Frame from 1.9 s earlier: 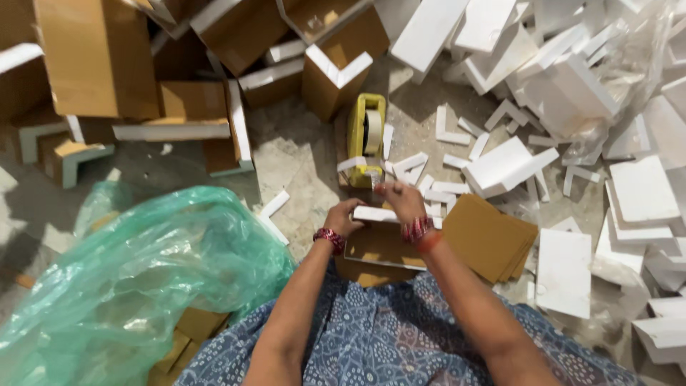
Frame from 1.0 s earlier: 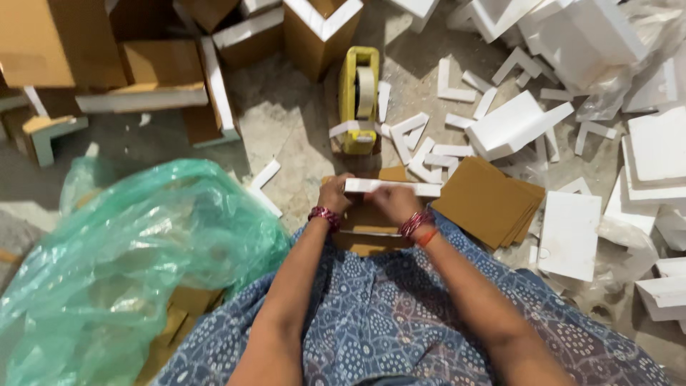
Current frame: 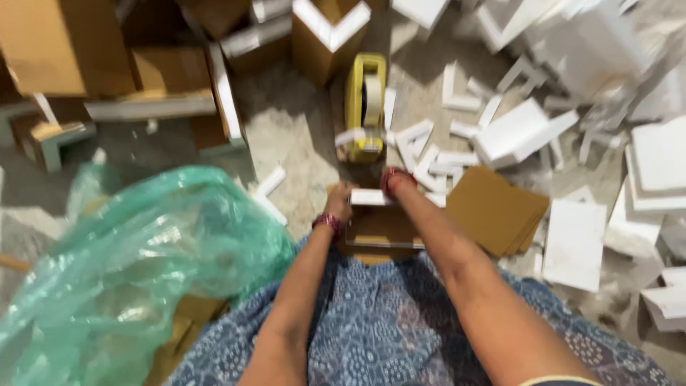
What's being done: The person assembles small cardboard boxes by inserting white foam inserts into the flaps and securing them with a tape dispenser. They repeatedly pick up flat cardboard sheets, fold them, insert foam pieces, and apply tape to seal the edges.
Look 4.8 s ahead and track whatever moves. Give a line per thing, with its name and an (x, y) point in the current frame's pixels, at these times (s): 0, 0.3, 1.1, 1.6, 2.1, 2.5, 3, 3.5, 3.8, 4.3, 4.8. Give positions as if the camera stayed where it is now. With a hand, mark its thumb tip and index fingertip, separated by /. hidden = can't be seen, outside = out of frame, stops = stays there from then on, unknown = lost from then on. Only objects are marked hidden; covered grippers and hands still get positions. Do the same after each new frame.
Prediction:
cardboard-covered foam corner: (386, 223) (387, 216) (347, 204) (345, 209) (346, 207) (345, 211) (346, 211) (362, 211) (376, 201) (390, 198) (397, 200)
left hand: (351, 202)/(360, 188) (350, 199)/(357, 184) (351, 185)/(357, 175) (353, 194)/(360, 179) (351, 195)/(360, 176) (351, 198)/(360, 178) (351, 197)/(355, 183) (341, 186)/(345, 183) (343, 191)/(346, 172) (374, 197)/(372, 173) (362, 192)/(369, 172)
right hand: (381, 189)/(384, 183) (385, 198)/(382, 185) (382, 131)/(384, 133) (385, 207)/(383, 209) (378, 193)/(386, 189) (370, 157)/(370, 159) (381, 187)/(382, 184) (392, 192)/(378, 178) (398, 151)/(397, 136) (381, 135)/(383, 138) (374, 201)/(371, 202)

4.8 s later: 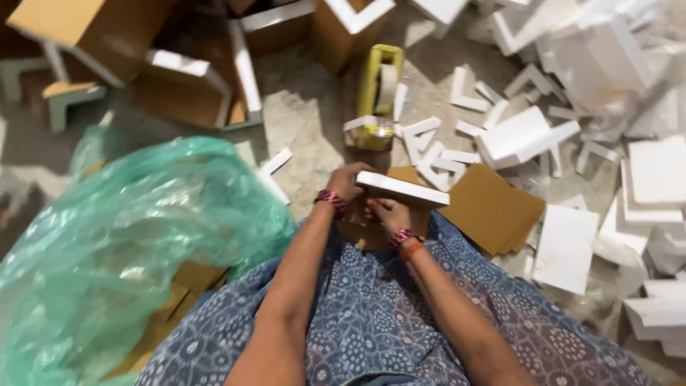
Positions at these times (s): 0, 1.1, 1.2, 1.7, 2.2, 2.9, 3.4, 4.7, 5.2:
cardboard-covered foam corner: (394, 206) (389, 216) (389, 217) (391, 220) (395, 233) hidden hidden hidden hidden
white foam corner piece: (523, 139) (523, 139) (523, 139) (523, 139) (523, 139) (532, 150) (474, 212) (471, 228) (480, 223)
stack of cardboard sheets: (375, 234) (375, 234) (375, 234) (375, 234) (375, 234) (375, 234) (375, 234) (365, 218) (362, 217)
left hand: (362, 192)/(371, 174) (370, 203)/(367, 185) (370, 199)/(367, 183) (356, 203)/(368, 187) (339, 194)/(352, 185) (352, 182)/(355, 175) (357, 200)/(353, 166) (347, 224)/(354, 213) (331, 217)/(314, 198)
right hand: (371, 203)/(369, 204) (384, 166)/(387, 165) (385, 172)/(388, 169) (389, 188)/(397, 184) (405, 202)/(398, 200) (531, 165)/(526, 163) (452, 213)/(457, 196) (467, 216)/(479, 196) (403, 226)/(406, 210)

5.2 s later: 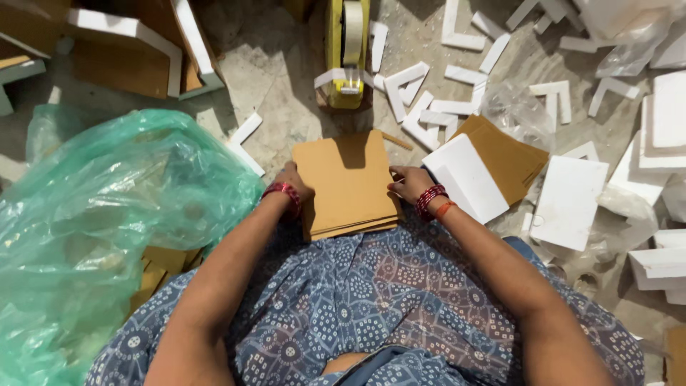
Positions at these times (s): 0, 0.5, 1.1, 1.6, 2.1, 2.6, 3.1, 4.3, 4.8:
white foam corner piece: (465, 179) (465, 179) (465, 179) (461, 182) (469, 183) (418, 154) (360, 187) (357, 174) (371, 161)
stack of cardboard sheets: (346, 184) (350, 187) (336, 164) (340, 167) (353, 135) stops
creased cardboard sheet: hidden hidden hidden (342, 166) (352, 156) (352, 156) (352, 156) (354, 142) (377, 188)
left hand: (313, 189)/(293, 170) (317, 188)/(293, 164) (313, 174)/(314, 163) (319, 182)/(307, 173) (316, 167)/(303, 124) (309, 135)/(316, 121) (313, 145)/(311, 125) (329, 152)/(331, 145) (338, 156)/(342, 141)
right hand: (391, 188)/(393, 170) (390, 188)/(394, 182) (383, 156)/(359, 127) (448, 185)/(469, 148) (470, 194)/(488, 153) (442, 160)/(449, 142) (379, 175)/(364, 163) (370, 161)/(362, 134) (394, 150)/(401, 128)

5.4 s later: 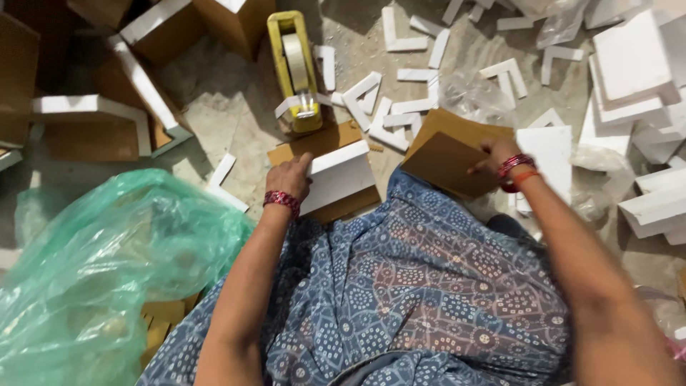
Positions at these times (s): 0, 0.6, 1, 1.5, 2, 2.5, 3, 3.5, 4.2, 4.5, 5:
white foam corner piece: (334, 178) (317, 173) (322, 174) (309, 174) (305, 173) (306, 171) (306, 171) (310, 182) (317, 175) (324, 174) (357, 156)
creased cardboard sheet: (450, 166) (320, 204) (327, 199) (312, 207) (306, 201) (302, 201) (303, 197) (311, 205) (318, 207) (318, 210) (346, 189)
left hand: (309, 182)/(307, 165) (319, 179)/(313, 166) (304, 178)/(306, 168) (305, 171)/(309, 166) (317, 181)/(311, 165) (314, 179)/(314, 160) (312, 185)/(314, 162) (312, 181)/(315, 162) (299, 171)/(306, 165) (281, 185)/(282, 166) (323, 176)/(318, 158)
right hand: (469, 175)/(474, 152) (335, 176)/(326, 168) (338, 170)/(328, 148) (327, 162)/(324, 161) (312, 108)/(322, 114) (343, 185)/(345, 180) (352, 147)/(353, 140) (337, 147)/(343, 151) (344, 171)/(337, 159) (341, 160)/(343, 133) (329, 143)/(335, 146)

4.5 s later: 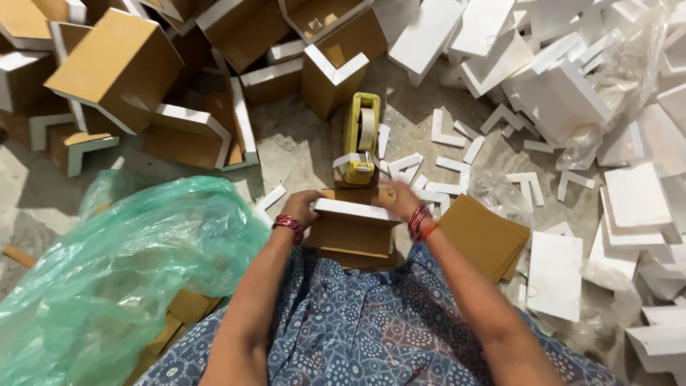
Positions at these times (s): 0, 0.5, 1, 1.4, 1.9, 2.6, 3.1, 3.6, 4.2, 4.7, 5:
white foam corner piece: (358, 211) (390, 202) (392, 212) (396, 212) (398, 213) (396, 212) (391, 194) (332, 206) stops
creased cardboard sheet: (352, 236) (383, 228) (388, 235) (390, 236) (383, 238) (395, 243) (393, 234) (337, 234) stops
left hand: (318, 212)/(324, 196) (356, 214)/(355, 197) (353, 220)/(358, 201) (350, 220)/(354, 205) (353, 219)/(355, 203) (368, 223)/(365, 205) (379, 215)/(363, 199) (337, 208)/(344, 192) (334, 207)/(346, 195) (333, 211)/(344, 195) (334, 214)/(345, 196)
right hand: (376, 203)/(381, 181) (371, 185)/(374, 189) (364, 230)/(361, 230) (378, 222)/(378, 223) (363, 190)/(369, 189) (374, 194)/(379, 186) (410, 213)/(414, 195) (382, 216)/(386, 220) (377, 190)/(372, 195) (364, 218)/(375, 213) (381, 207)/(378, 198)

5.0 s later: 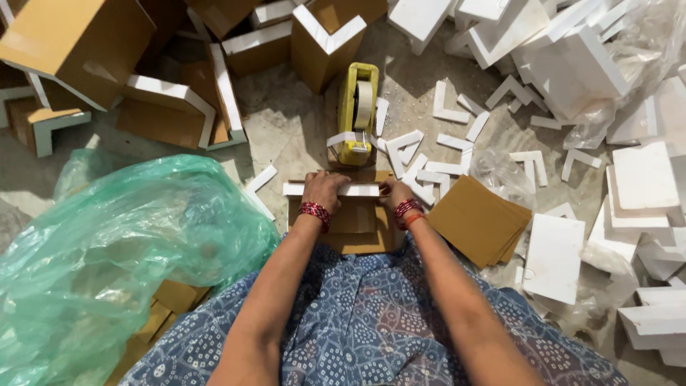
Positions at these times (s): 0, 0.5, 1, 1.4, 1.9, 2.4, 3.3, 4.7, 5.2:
white foam corner piece: (334, 190) (334, 197) (340, 195) (340, 194) (378, 195) (387, 197) (385, 198) hidden hidden
creased cardboard sheet: (339, 214) (341, 222) (341, 222) (337, 220) (373, 221) (384, 222) (374, 222) hidden hidden
left hand: (335, 198)/(347, 180) (339, 200)/(352, 185) (342, 191)/(353, 187) (306, 196)/(315, 180) (352, 200)/(351, 182) (349, 202)/(354, 183) (353, 205)/(347, 188) (323, 202)/(324, 186) (342, 210)/(340, 179)
right hand: (383, 192)/(381, 183) (366, 179)/(371, 180) (374, 185)/(379, 177) (369, 203)/(373, 187) (369, 137)/(368, 141) (361, 213)/(358, 213) (359, 161)/(360, 165) (499, 164)/(497, 143) (542, 260)/(579, 232)

